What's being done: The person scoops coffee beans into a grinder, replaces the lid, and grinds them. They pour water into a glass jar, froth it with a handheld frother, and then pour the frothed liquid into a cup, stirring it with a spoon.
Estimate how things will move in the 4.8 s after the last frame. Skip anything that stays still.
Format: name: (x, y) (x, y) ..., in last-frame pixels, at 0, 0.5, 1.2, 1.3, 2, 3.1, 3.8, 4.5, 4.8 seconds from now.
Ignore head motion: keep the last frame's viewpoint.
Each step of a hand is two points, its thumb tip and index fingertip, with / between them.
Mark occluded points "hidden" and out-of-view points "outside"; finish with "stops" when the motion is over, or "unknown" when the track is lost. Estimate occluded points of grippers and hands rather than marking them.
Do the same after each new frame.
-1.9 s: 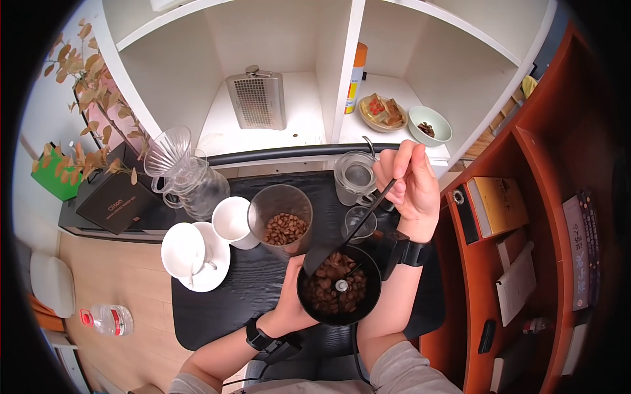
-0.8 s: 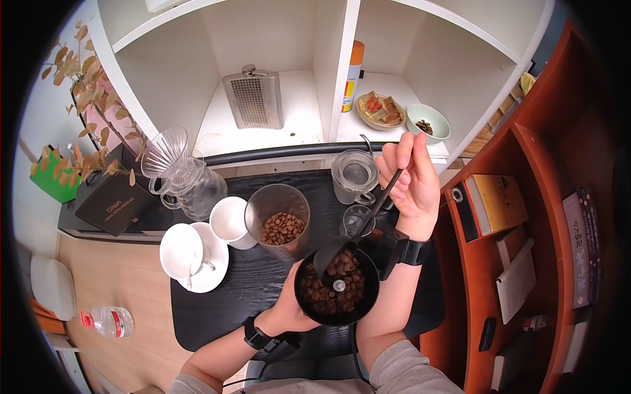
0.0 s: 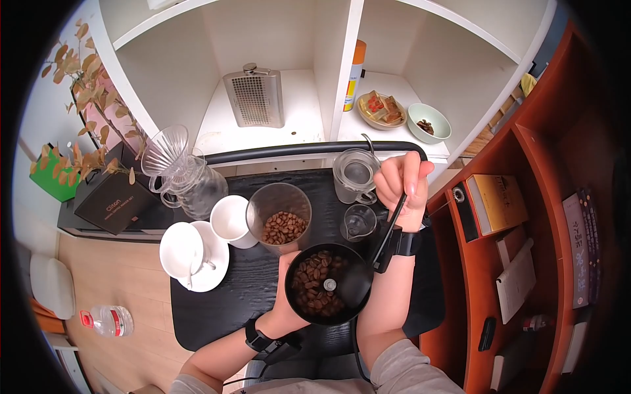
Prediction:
black measuring spoon: (382, 248) (378, 226) (361, 256) (358, 255) (383, 279) (396, 317) (380, 292) (373, 220) (326, 190)
right hand: (433, 158)/(409, 191) (442, 145)/(417, 174) (448, 240)/(389, 253) (449, 238)/(396, 246) (535, 244)/(447, 259) (481, 387)/(433, 342) (383, 341)/(397, 301) (453, 204)/(428, 207) (348, 170)/(344, 175)

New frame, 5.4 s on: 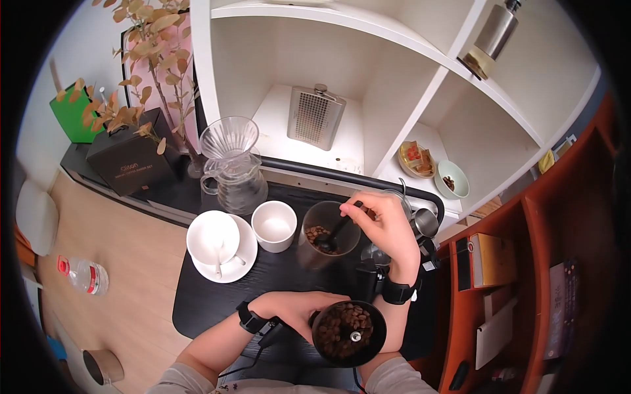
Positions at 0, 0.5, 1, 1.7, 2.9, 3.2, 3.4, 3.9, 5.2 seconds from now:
black measuring spoon: (341, 224) (334, 234) (340, 193) (295, 182) stops
black manual coffee grinder: (343, 331) (343, 327) (342, 328) (344, 327) (344, 321) (345, 321) (329, 322) (335, 325) (341, 327)
glass jar of coffee beans: (326, 234) (318, 238) (326, 198) (288, 178) stops
round black grinder lid: hidden hidden hidden hidden (389, 324) (423, 341) (369, 352) (349, 341) (343, 339)
right hand: (344, 208)/(349, 210) (339, 220)/(346, 219) (345, 177)/(352, 183) (313, 186)/(322, 159) (373, 334)/(415, 310) (392, 356)/(472, 317) (339, 376)/(436, 319) (321, 367)/(397, 300) (408, 304)/(419, 289)

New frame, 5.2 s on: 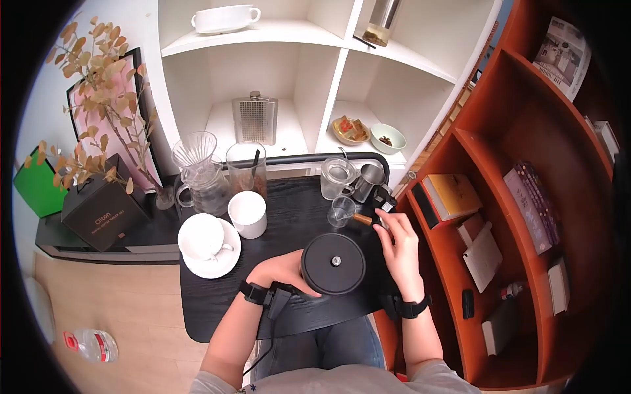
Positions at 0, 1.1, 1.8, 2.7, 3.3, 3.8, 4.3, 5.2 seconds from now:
black manual coffee grinder: (329, 271) (324, 274) (323, 274) (322, 282) stops
small white-topped grinder knob: (385, 226) (336, 257) (339, 256) (332, 252) (328, 250) (341, 253) stops
left hand: (318, 298)/(335, 262) (318, 298)/(338, 262) (320, 299)/(338, 265) (315, 304)/(318, 266) (400, 384)/(414, 360) (411, 359)/(417, 347) (420, 352)/(424, 343) (415, 352)/(414, 347)
right hand: (375, 231)/(378, 215) (326, 268)/(340, 251) (323, 255)/(321, 225) (315, 244)/(330, 242) (319, 244)/(332, 243) (335, 256)/(332, 245) (330, 263)/(327, 245) (328, 264)/(335, 247)

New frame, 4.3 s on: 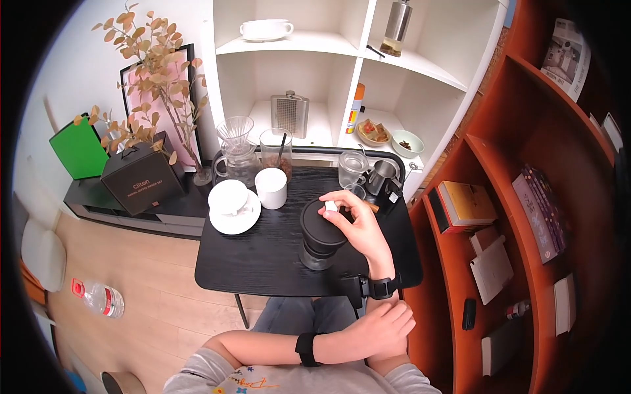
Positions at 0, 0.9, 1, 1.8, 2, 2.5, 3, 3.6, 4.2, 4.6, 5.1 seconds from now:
left hand: (397, 328)/(402, 319) (394, 330)/(394, 325) (384, 329)/(385, 324) (371, 326)/(373, 322) (342, 291)/(331, 290) (331, 255)/(312, 205) (329, 252)/(318, 214) (327, 251)/(328, 218) (329, 250)/(327, 216) (329, 251)/(330, 220) (331, 251)/(330, 226)
right hand: (322, 215)/(322, 200) (321, 218)/(329, 204) (323, 215)/(333, 204) (323, 213)/(336, 211) (323, 212)/(335, 210) (324, 213)/(331, 211) (324, 211)/(337, 215) (331, 212)/(321, 201) (317, 204)/(339, 205) (326, 191)/(336, 200) (308, 218)/(303, 207)

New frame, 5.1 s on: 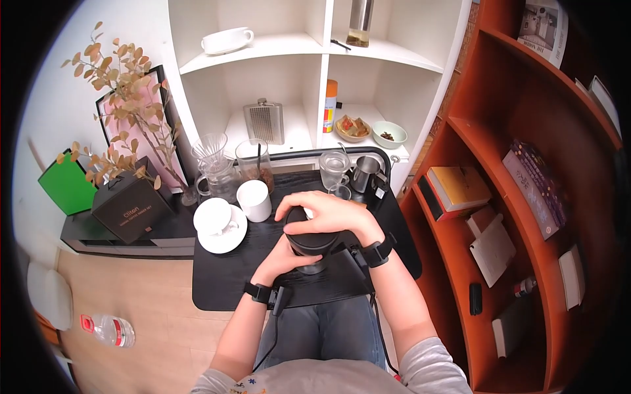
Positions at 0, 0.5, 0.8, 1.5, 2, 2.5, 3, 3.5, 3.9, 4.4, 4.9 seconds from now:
small white-topped grinder knob: (309, 212) (311, 210) (309, 206) (313, 199) (314, 196) (314, 194) (311, 195) (313, 198) (321, 190) (318, 197) (319, 201)
left hand: (320, 258)/(316, 233) (319, 260)/(314, 227) (318, 258)/(315, 227) (322, 260)/(310, 226) (320, 261)/(307, 223) (319, 261)/(310, 226) (319, 259)/(308, 225) (316, 264)/(313, 224) (321, 252)/(317, 217) stops
right hand: (289, 231)/(283, 220) (310, 227)/(295, 220) (307, 225)/(304, 219) (303, 221)/(308, 214) (303, 218)/(305, 214) (305, 217)/(304, 213) (303, 220)/(307, 213) (314, 221)/(308, 216) (310, 208)/(316, 206) (311, 205)/(329, 210) (309, 216)/(340, 209)

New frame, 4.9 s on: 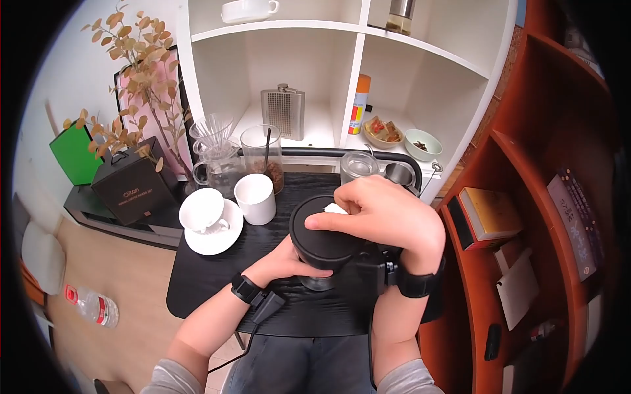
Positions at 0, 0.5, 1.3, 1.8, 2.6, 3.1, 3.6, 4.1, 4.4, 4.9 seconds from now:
black manual coffee grinder: (320, 258) (324, 256) (318, 258) (320, 260) (322, 260) (317, 251) (311, 243) (317, 256) (318, 263) (314, 249)
small white-topped grinder knob: (335, 210) (329, 217) (318, 212) (322, 214) (322, 216) hidden hidden hidden hidden hidden
left hand: (328, 277)/(333, 225) (327, 279)/(331, 244) (314, 275)/(324, 234) (317, 274)/(329, 231) (315, 277)/(328, 239) (329, 259)/(330, 222) (326, 252)/(320, 219) (318, 270)/(325, 223) (302, 273)/(320, 238) (326, 262)/(326, 216)
right hand: (319, 227)/(364, 223) outside (337, 209)/(336, 196) (335, 228)/(320, 209) (319, 238)/(330, 214) (311, 179)/(323, 172) (302, 172)/(321, 175) (295, 202)/(304, 195) (295, 218)/(297, 213) (300, 186)/(317, 189)

